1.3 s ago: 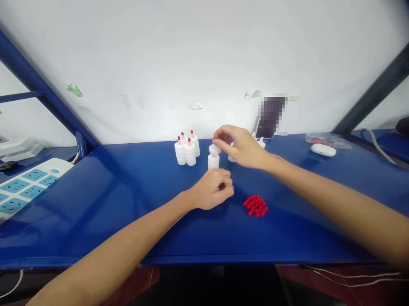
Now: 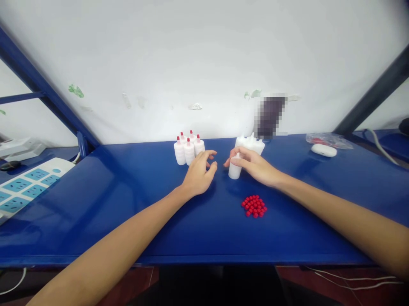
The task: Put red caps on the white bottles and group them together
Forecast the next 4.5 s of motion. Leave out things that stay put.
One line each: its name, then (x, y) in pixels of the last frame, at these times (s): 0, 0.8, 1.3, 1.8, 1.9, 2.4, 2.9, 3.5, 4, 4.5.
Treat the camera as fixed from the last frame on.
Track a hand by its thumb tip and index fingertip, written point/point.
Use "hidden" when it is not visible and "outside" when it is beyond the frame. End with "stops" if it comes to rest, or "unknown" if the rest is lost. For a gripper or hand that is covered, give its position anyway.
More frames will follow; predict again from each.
white nozzle bottle top: (236, 160) (229, 153) (214, 154) (244, 161) (250, 166) (252, 166) (249, 166) (249, 170) stops
left hand: (215, 163)/(218, 155) (169, 128)/(182, 134) (176, 130)/(190, 138) unknown
right hand: (230, 161)/(231, 160) (219, 153)/(217, 157) (208, 158)/(204, 159) (228, 168)/(238, 170) (235, 171)/(245, 173) (246, 166)/(247, 175) (244, 165)/(245, 174) (243, 161)/(245, 176) (242, 161)/(250, 178) (242, 168)/(247, 180)

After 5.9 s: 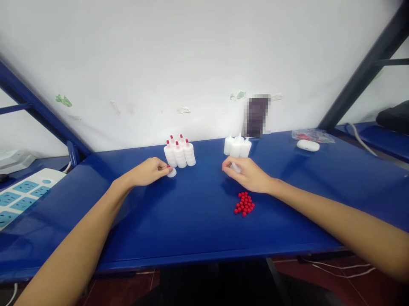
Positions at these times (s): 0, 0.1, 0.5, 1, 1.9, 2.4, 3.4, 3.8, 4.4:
white nozzle bottle top: (236, 167) (237, 170) (234, 182) (206, 175) (168, 167) (171, 168) stops
white nozzle bottle top: hidden hidden hidden hidden hidden (236, 177) (211, 175) (199, 174) (171, 164)
small red cap: hidden hidden (215, 182) hidden hidden hidden (171, 163) hidden hidden
left hand: (171, 171)/(155, 172) (173, 168)/(155, 172) (219, 186)/(212, 189) (226, 196)/(218, 196) (170, 163)/(153, 171) (174, 160)/(158, 171) (222, 195)/(227, 192) (190, 169)/(187, 177) (171, 155)/(155, 165)
right hand: (223, 171)/(226, 174) (221, 175)/(230, 177) (220, 188)/(234, 188) (219, 195)/(229, 196) (229, 170)/(229, 175) (226, 171)/(226, 177) (219, 194)/(235, 197) (227, 174)/(222, 175) (252, 139)/(256, 129)

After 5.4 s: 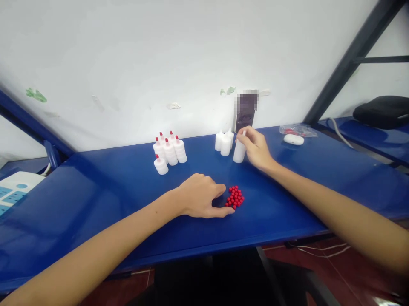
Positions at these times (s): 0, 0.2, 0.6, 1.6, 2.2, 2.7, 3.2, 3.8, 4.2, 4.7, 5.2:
white nozzle bottle top: (242, 139) (238, 149) (232, 156) (230, 159) (225, 163) (224, 171) (225, 173) (226, 168) stops
small red cap: hidden hidden hidden hidden hidden (216, 166) (217, 171) (216, 178) (215, 183) stops
left hand: (232, 210)/(213, 200) (236, 208)/(219, 199) (231, 204)/(220, 199) (231, 203)/(218, 197) (212, 167)/(204, 179) (216, 170)/(212, 175) (220, 174)/(213, 177) (220, 175)/(213, 178) (220, 175)/(210, 181) (222, 179)/(211, 182) (221, 175)/(212, 181)
right hand: (238, 136)/(239, 139) (231, 144)/(229, 147) (226, 159)/(225, 164) (220, 162)/(221, 167) (217, 168)/(217, 170) (217, 164)/(224, 177) (217, 165)/(229, 178) (216, 168)/(226, 177) (218, 167)/(230, 175) (214, 176)/(229, 180) (216, 172)/(227, 178)

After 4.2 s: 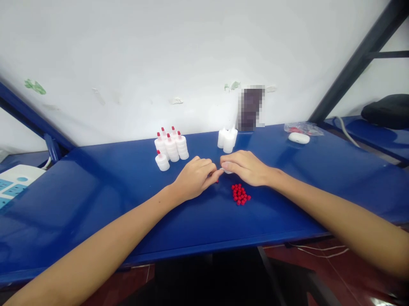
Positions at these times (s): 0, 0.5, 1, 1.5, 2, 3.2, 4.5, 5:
white nozzle bottle top: (228, 169) (229, 169) (228, 167) (157, 147) (159, 155) stops
white nozzle bottle top: hidden hidden hidden (230, 158) (232, 156) (228, 171) hidden (158, 151)
left hand: (222, 172)/(211, 179) (224, 176)/(213, 179) (223, 172)/(213, 178) (158, 142)/(133, 151) (161, 143)/(141, 153) (219, 176)/(223, 177) (181, 154)/(175, 165) (212, 180)/(216, 181)
right hand: (220, 164)/(232, 173) (216, 173)/(230, 177) (218, 169)/(229, 176) (222, 148)/(222, 164) (215, 167)/(228, 161) (213, 175)/(226, 179) (223, 156)/(225, 167) (224, 161)/(225, 171)

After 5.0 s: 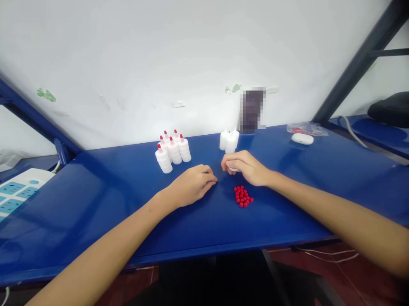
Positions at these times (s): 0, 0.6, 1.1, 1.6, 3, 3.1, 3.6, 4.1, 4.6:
white nozzle bottle top: (233, 165) (229, 175) hidden hidden (179, 180) (178, 179) (174, 172) stops
small red cap: hidden hidden hidden hidden (178, 175) (176, 174) (172, 166) stops
left hand: (215, 182)/(219, 183) (223, 178)/(229, 176) (228, 182)/(230, 181) (226, 180)/(230, 177) (218, 197)/(204, 201) (217, 195)/(202, 197) (223, 185)/(207, 193) (230, 195)/(240, 186) (232, 194)/(239, 185)
right hand: (226, 163)/(227, 173) (219, 182)/(226, 182) (221, 178)/(228, 186) (220, 177)/(230, 186) (230, 156)/(223, 163) (227, 156)/(221, 161) (225, 169)/(223, 170) (227, 161)/(230, 168) (226, 157)/(229, 164)

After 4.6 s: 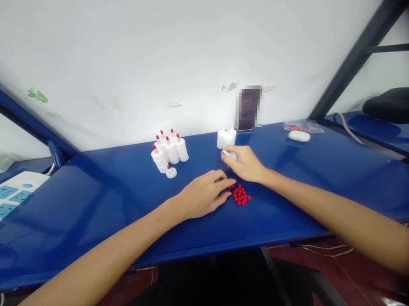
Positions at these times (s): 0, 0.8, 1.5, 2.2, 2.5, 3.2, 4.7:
white nozzle bottle top: (231, 156) (227, 160) (230, 170) hidden hidden (171, 158) (174, 166)
small red cap: hidden hidden hidden hidden hidden (162, 152) (171, 160)
left hand: (229, 193)/(236, 184) (229, 191)/(230, 190) (218, 183)/(226, 179) (218, 179)/(227, 178) (220, 178)/(224, 175) (165, 155)/(167, 155) (223, 186)/(229, 181)
right hand: (223, 156)/(227, 163) (221, 162)/(225, 167) (228, 176)/(233, 177) (218, 178)/(226, 185) (217, 177)/(233, 183) (217, 163)/(221, 172) (214, 184)/(218, 185)

